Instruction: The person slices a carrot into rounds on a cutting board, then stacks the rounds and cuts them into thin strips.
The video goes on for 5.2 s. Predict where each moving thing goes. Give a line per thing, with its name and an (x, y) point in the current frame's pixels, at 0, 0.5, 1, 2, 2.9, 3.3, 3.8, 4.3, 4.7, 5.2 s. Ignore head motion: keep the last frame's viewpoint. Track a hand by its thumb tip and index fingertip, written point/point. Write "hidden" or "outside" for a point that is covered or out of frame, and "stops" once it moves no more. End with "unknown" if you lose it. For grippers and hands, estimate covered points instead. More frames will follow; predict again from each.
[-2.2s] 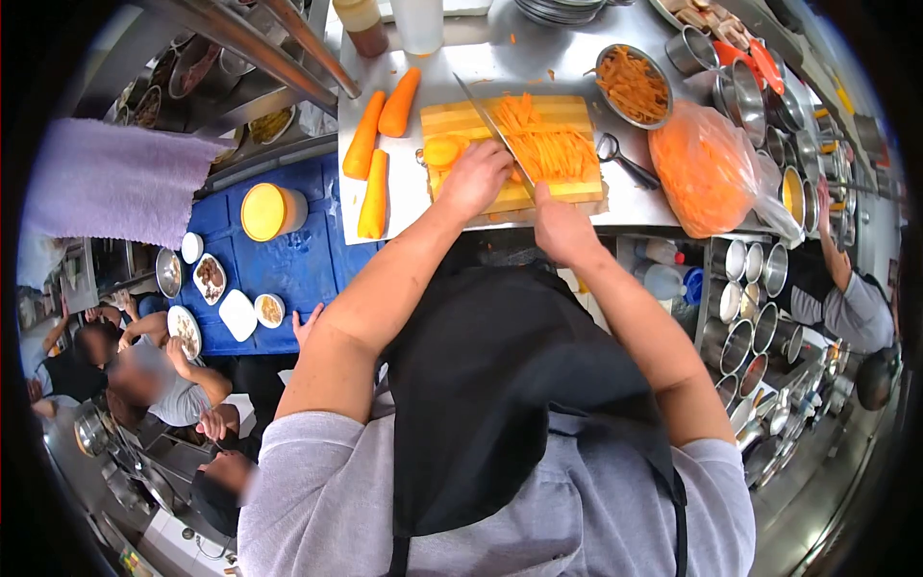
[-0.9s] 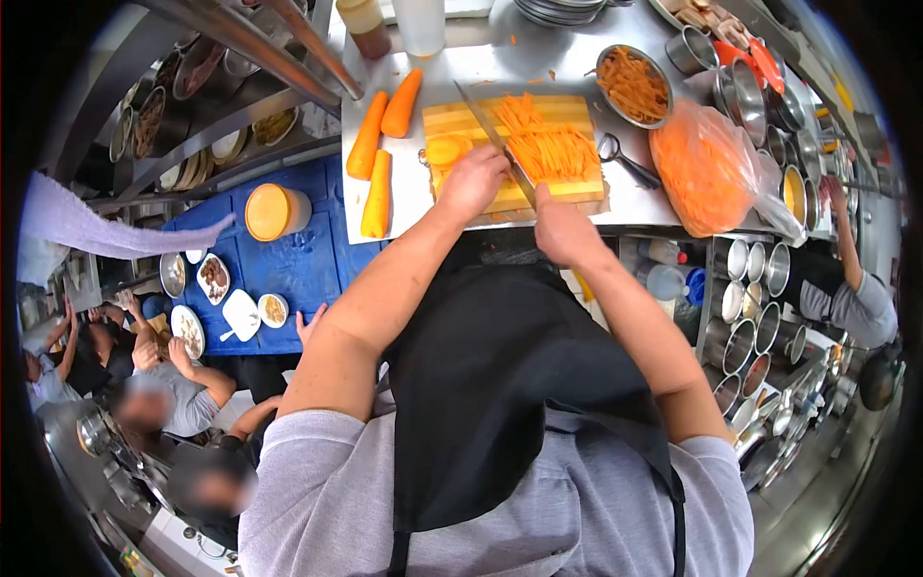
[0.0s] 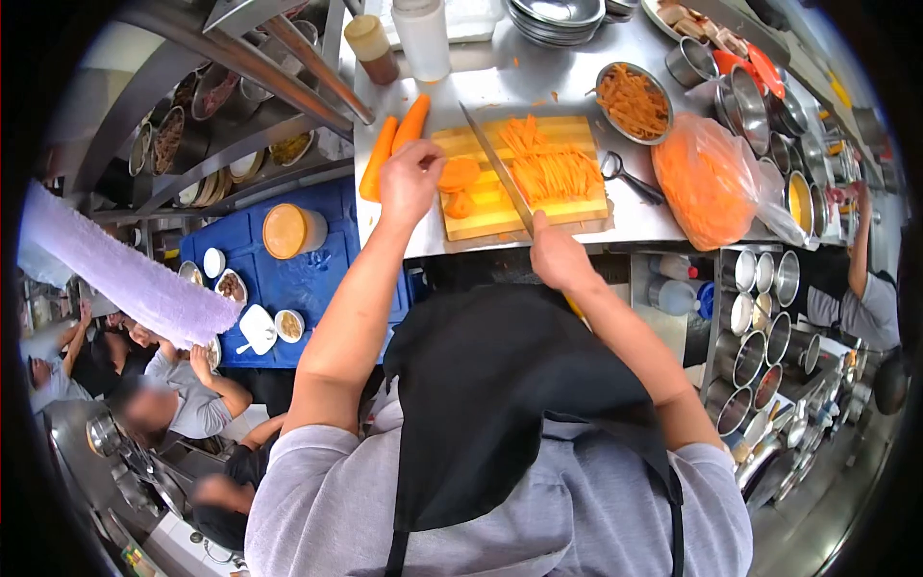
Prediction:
yellow-handled chef's knife: (515, 193) (529, 189) (560, 180) (547, 197) (572, 196) (576, 205) (544, 208) (549, 192) (539, 196) (544, 186)
stack of carrot rounds: (459, 182) (459, 182) (459, 182) (459, 182) (459, 182) (456, 172) (460, 178) (507, 184) stops
left hand: (444, 162)/(443, 156) (452, 213)/(448, 188) (525, 200)/(517, 168) (576, 214)/(559, 191) (583, 223)/(579, 178) (471, 180)/(463, 142) (459, 184)/(459, 154) (502, 201)/(518, 175) (508, 209)/(502, 165) (517, 209)/(509, 168)
right hand: (545, 246)/(544, 228) (558, 229)/(557, 214) (580, 231)/(588, 212) (583, 246)/(587, 220) (593, 240)/(583, 222) (588, 243)/(586, 230) (560, 244)/(565, 234) (568, 233)/(574, 222) (566, 233)/(568, 222) (569, 226)/(574, 215)

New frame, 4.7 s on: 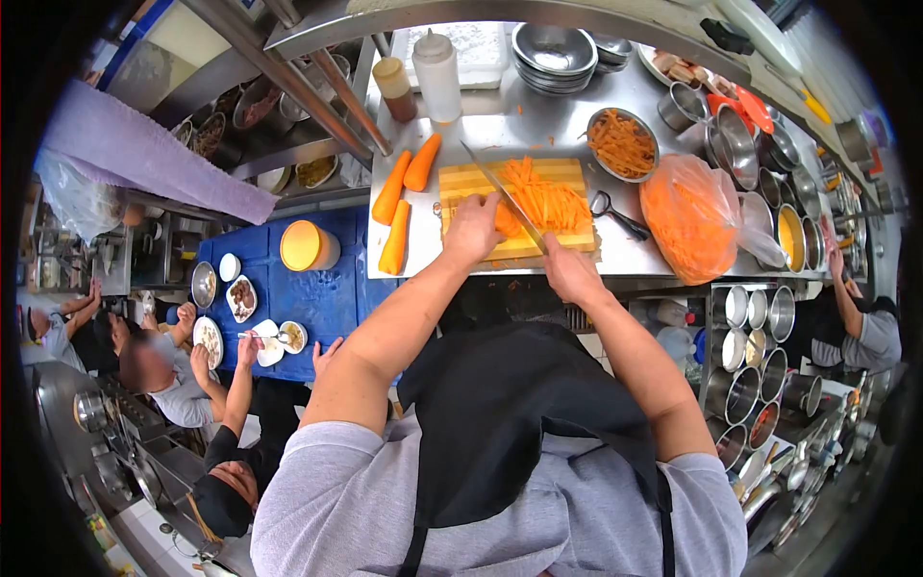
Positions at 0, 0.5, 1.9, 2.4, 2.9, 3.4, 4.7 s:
left hand: (501, 237)/(498, 197) (509, 238)/(504, 201) (505, 224)/(504, 202) (504, 224)/(506, 214) stops
right hand: (551, 259)/(554, 250) (554, 253)/(560, 243) (554, 264)/(553, 251) (553, 239)/(548, 225) (549, 246)/(546, 233) (546, 248)/(544, 234) (540, 256)/(538, 242)

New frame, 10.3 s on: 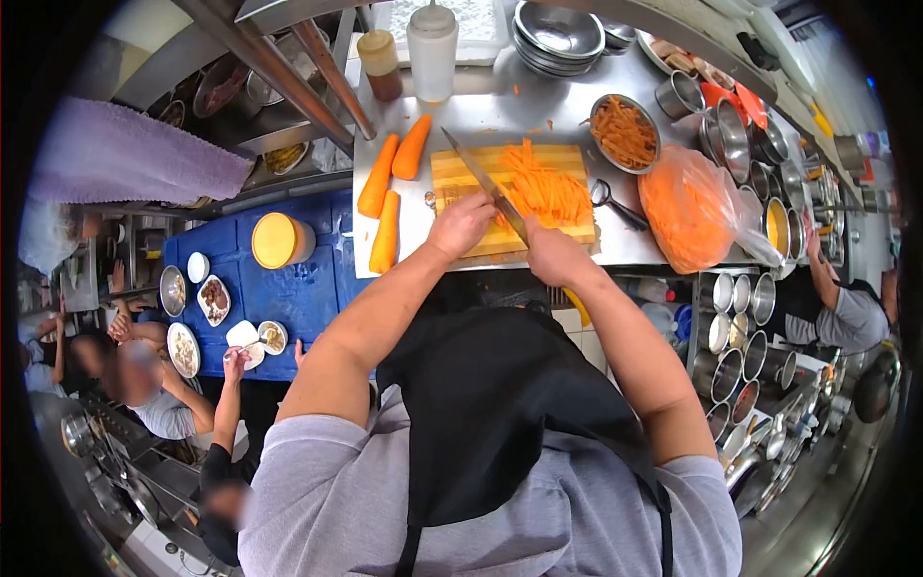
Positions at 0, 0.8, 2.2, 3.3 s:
yellow-handled chef's knife: (512, 216) (503, 220) (522, 218) (587, 253)
left hand: (488, 218)/(493, 216) (484, 217)/(487, 216) (484, 232)/(490, 206) (570, 268)/(579, 235)
right hand: (538, 251)/(536, 237) (524, 258)/(526, 244) (545, 256)/(546, 238) (604, 305)/(613, 278)

